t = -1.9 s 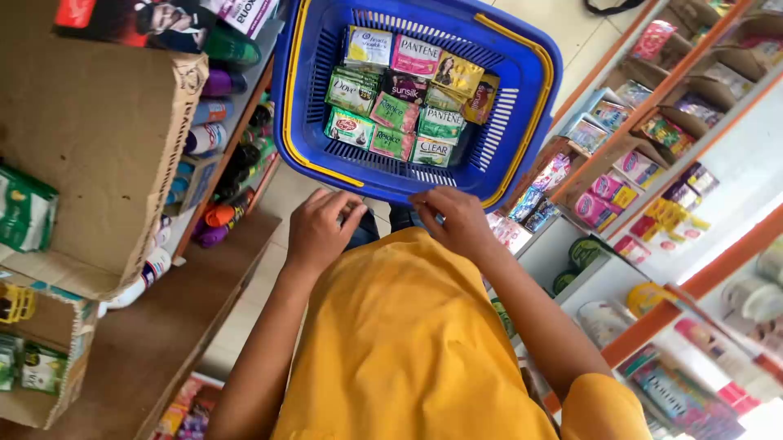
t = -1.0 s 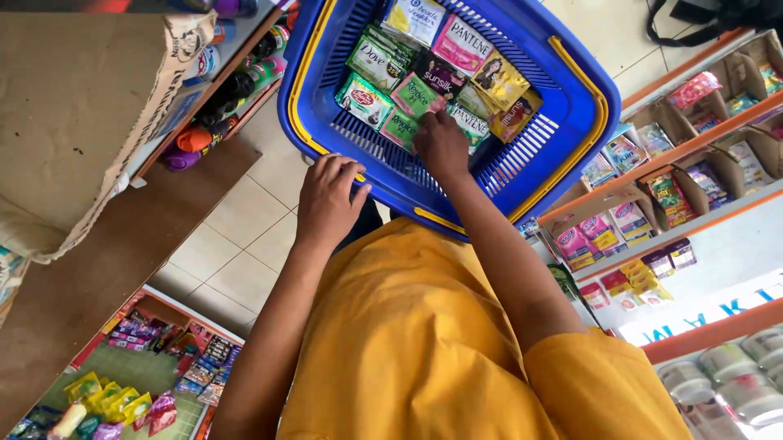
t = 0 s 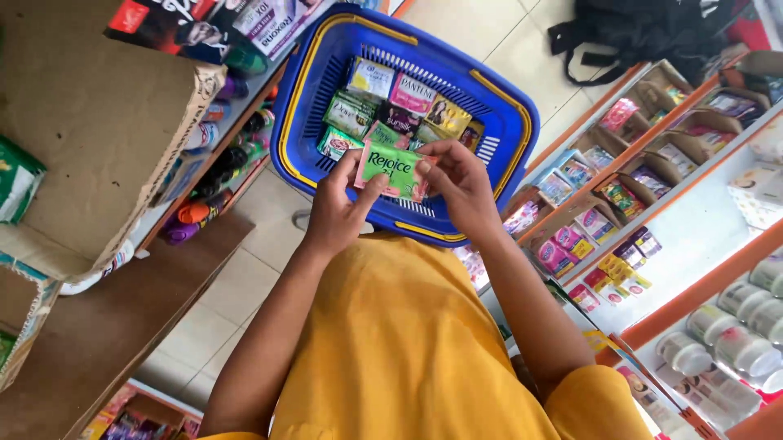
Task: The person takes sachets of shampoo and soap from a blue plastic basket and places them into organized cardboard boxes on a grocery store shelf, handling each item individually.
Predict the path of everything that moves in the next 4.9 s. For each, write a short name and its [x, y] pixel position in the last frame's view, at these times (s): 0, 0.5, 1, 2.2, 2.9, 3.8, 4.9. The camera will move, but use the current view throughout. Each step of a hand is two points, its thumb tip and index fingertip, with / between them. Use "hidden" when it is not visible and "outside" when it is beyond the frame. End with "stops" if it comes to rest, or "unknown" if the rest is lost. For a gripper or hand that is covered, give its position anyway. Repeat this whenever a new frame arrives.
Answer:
green and pink Rejoice sachet: [393, 171] [311, 204] [167, 327] outside outside outside outside
left hand: [386, 176]/[382, 160] [295, 216]/[296, 199] [131, 348]/[143, 360] outside outside outside [327, 265]/[324, 262]
right hand: [419, 165]/[418, 153] [341, 230]/[352, 180] [212, 288]/[219, 295] outside outside outside [342, 281]/[342, 273]

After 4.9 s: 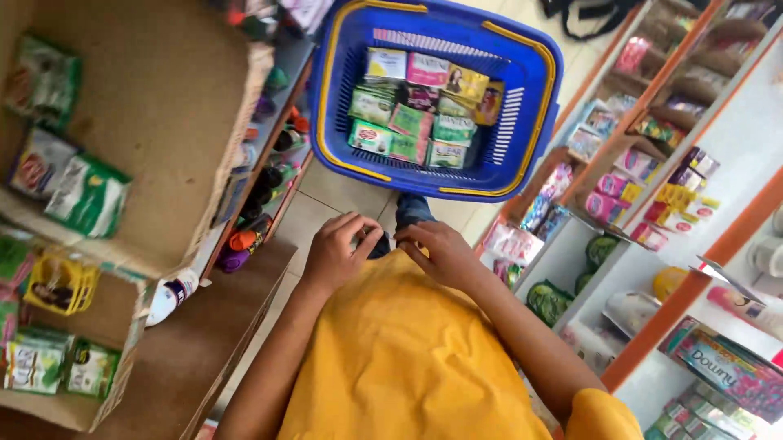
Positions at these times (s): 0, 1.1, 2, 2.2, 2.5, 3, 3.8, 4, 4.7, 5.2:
green and pink Rejoice sachet: [407, 148] [405, 138] [429, 120] [444, 89] [460, 81] [448, 84] [344, 210] [282, 254] [99, 428] outside
left hand: [383, 229]/[379, 229] [393, 184]/[381, 171] [393, 184]/[383, 169] [401, 169]/[387, 158] [452, 97]/[435, 77] [433, 89]/[431, 85] [291, 211]/[317, 238] [226, 261]/[264, 281] outside outside
right hand: [400, 246]/[398, 240] [419, 144]/[421, 137] [437, 133]/[437, 127] [453, 104]/[448, 93] [463, 84]/[450, 70] [460, 105]/[461, 71] [390, 174]/[388, 188] [322, 217]/[330, 231] [117, 393]/[109, 413] [118, 384]/[105, 366]

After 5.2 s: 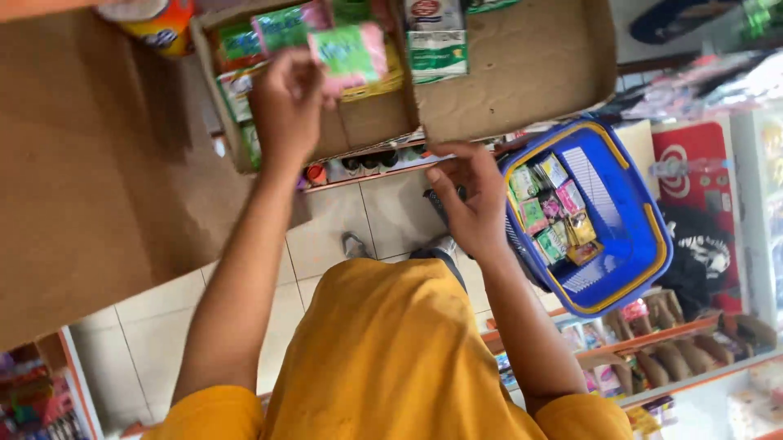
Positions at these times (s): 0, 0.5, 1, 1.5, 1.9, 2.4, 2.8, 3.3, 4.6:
green and pink Rejoice sachet: [347, 56] [349, 14] [352, 20] stops
green and pink Rejoice sachet: hidden hidden hidden hidden hidden [542, 215] [542, 215] [544, 209] [617, 219]
left hand: [323, 64]/[323, 64] [318, 10]/[312, 5] [340, 26]/[320, 24] [277, 53]/[294, 32] [331, 44]/[341, 34] [567, 219]/[564, 216] [578, 241]/[572, 233] [534, 228]/[536, 208] [621, 225]/[605, 205]
right hand: [431, 170]/[437, 152] [490, 192]/[484, 187] [485, 190]/[478, 186] [502, 217]/[495, 215] [517, 222]/[510, 220] [568, 249]/[568, 246] [580, 255]/[582, 248] [544, 224]/[551, 221] [620, 222]/[616, 218]

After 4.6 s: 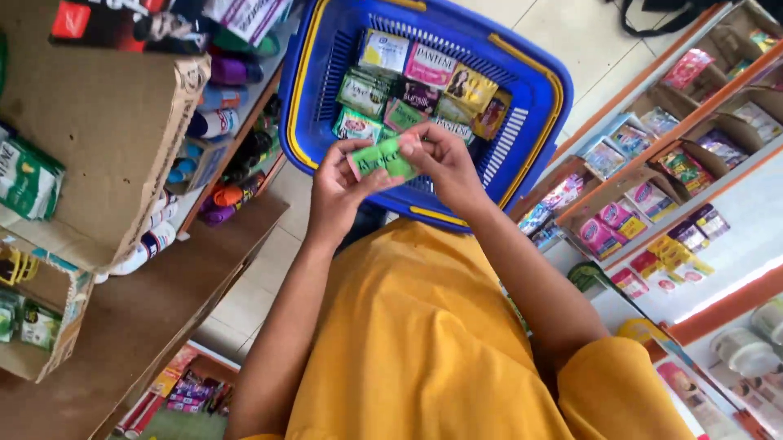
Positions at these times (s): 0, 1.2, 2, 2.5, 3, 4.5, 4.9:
green and pink Rejoice sachet: [384, 160] [81, 362] outside outside outside hidden hidden
left hand: [386, 171]/[369, 144] [58, 348]/[77, 336] outside outside outside [330, 203]/[311, 169] [338, 193]/[311, 162]
right hand: [405, 147]/[404, 140] outside [10, 375]/outside [104, 359]/[106, 350] [115, 354]/[118, 346] [410, 178]/[408, 172] [412, 145]/[410, 136]

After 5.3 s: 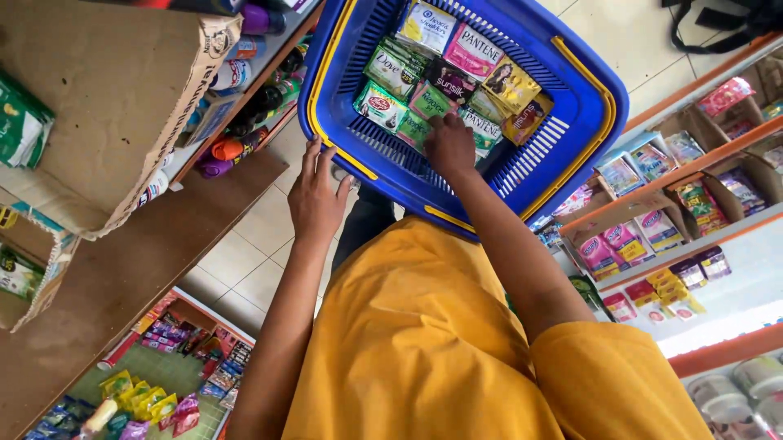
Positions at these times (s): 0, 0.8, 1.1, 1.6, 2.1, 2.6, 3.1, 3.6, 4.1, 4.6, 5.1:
green and pink Rejoice sachet: [416, 131] [433, 152] [421, 185] [357, 216] [172, 337] [84, 345] [35, 343] outside outside outside outside
left hand: [350, 176]/[334, 148] [400, 176]/[382, 141] [414, 194]/[411, 161] [320, 216]/[335, 215] [145, 330]/[162, 351] [62, 358]/[65, 346] [21, 361]/[33, 356] outside outside [86, 301]/[97, 306] [261, 275]/[261, 283]
right hand: [428, 142]/[431, 124] [459, 161]/[453, 162] [448, 181]/[444, 181] [394, 207]/[391, 206] [217, 321]/[208, 340] [119, 335]/[111, 322] [44, 325]/[43, 314] [65, 324]/[60, 309] [114, 324]/[114, 311] [133, 345]/[137, 333] [252, 314]/[254, 304]

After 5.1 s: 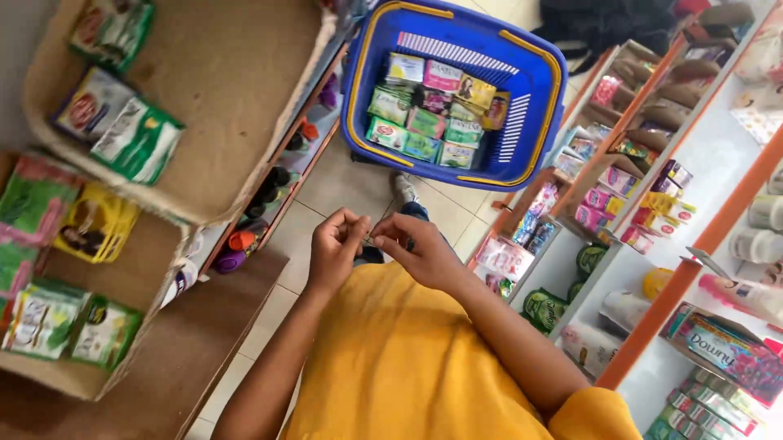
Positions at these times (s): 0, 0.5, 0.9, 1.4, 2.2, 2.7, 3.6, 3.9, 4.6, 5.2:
green and white Lifebuoy sachet: [421, 147] [421, 147] [421, 147] [407, 143] [404, 137] [426, 109] [399, 128] [343, 181] [177, 326] [142, 357]
left hand: [367, 219]/[365, 233] [413, 174]/[410, 176] [426, 163]/[415, 149] [419, 175]/[408, 160] [420, 173]/[408, 161] [429, 112]/[411, 106] [385, 129]/[397, 148] [330, 192]/[320, 184] [157, 362]/[154, 355] [121, 403]/[118, 399]
right hand: [376, 240]/[373, 236] [445, 169]/[442, 164] [442, 140]/[437, 138] [404, 140]/[401, 126] [402, 136]/[402, 131] [445, 91]/[439, 85] [427, 113]/[435, 118] [362, 164]/[364, 150] [177, 308]/[176, 318] [141, 337]/[132, 330]

